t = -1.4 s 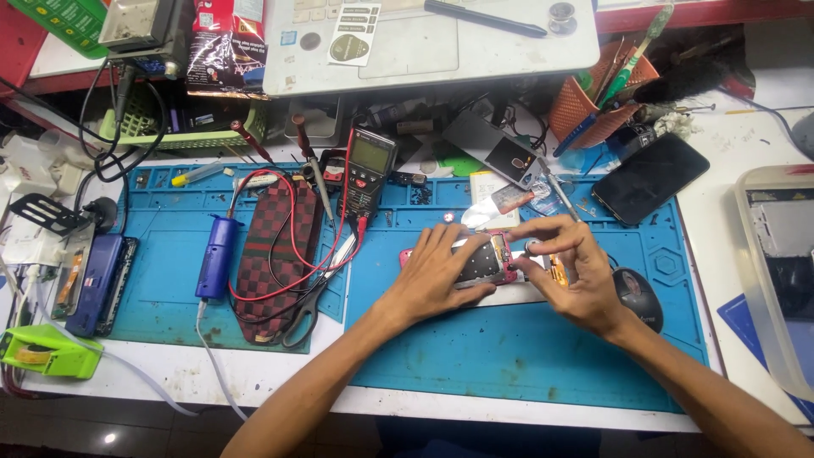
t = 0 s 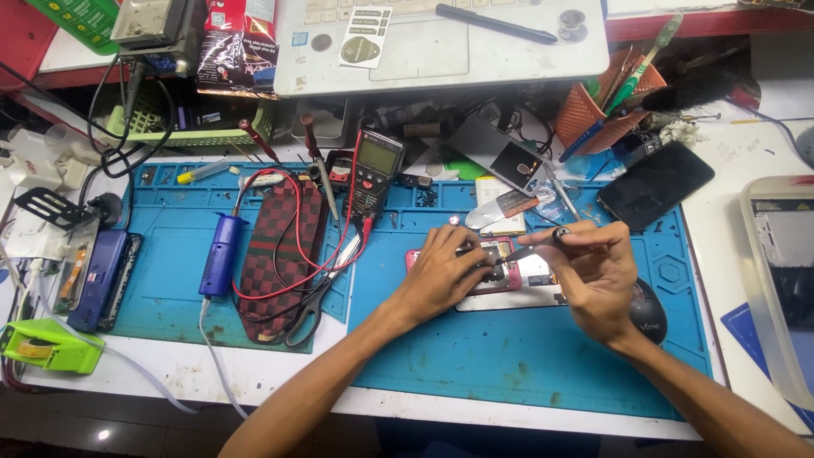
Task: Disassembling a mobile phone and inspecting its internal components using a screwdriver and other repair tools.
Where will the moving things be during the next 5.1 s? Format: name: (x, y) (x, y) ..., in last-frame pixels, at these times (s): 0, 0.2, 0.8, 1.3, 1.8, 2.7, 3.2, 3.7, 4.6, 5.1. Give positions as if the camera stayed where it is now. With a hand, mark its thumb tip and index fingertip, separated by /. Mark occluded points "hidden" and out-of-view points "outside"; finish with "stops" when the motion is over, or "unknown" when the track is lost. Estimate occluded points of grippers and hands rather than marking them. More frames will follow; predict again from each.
small precision screwdriver: (532, 248) (537, 246) (536, 247) (528, 261) (529, 270) (523, 274) (520, 282) (522, 268) (546, 255) (537, 255)
left hand: (487, 268)/(488, 261) (486, 269)/(488, 257) (454, 221)/(457, 219) (476, 249)/(476, 226) (474, 250)/(476, 228) (474, 252)/(476, 230) (480, 259)/(480, 251) (492, 280)/(491, 275) (470, 238)/(473, 234) (457, 232)/(459, 217)
right hand: (538, 250)/(563, 238) (546, 247)/(570, 235) (542, 251)/(568, 241) (532, 261)/(547, 247) (528, 269)/(547, 265) (520, 283)/(524, 282) (513, 290)/(520, 289) (522, 286)/(525, 276) (561, 262)/(580, 261) (546, 263)/(561, 260)

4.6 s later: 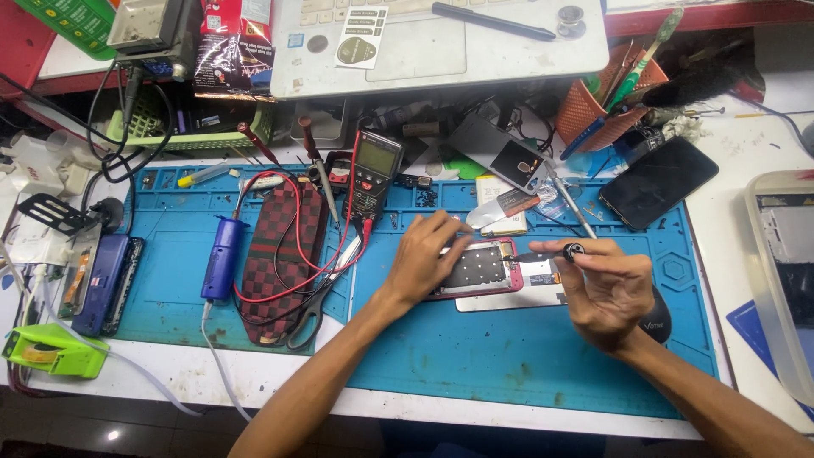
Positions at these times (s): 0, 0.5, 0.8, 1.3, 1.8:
small precision screwdriver: (547, 254) (538, 255) (554, 256) (546, 247) (527, 244)
left hand: (471, 238)/(473, 234) (457, 232)/(460, 217) (471, 269)/(460, 246) (454, 304)/(451, 240) (455, 317)/(453, 246)
right hand: (563, 262)/(582, 261) (547, 262)/(562, 260) (555, 259)/(568, 252) (556, 242)/(546, 227) (523, 251)/(515, 228)

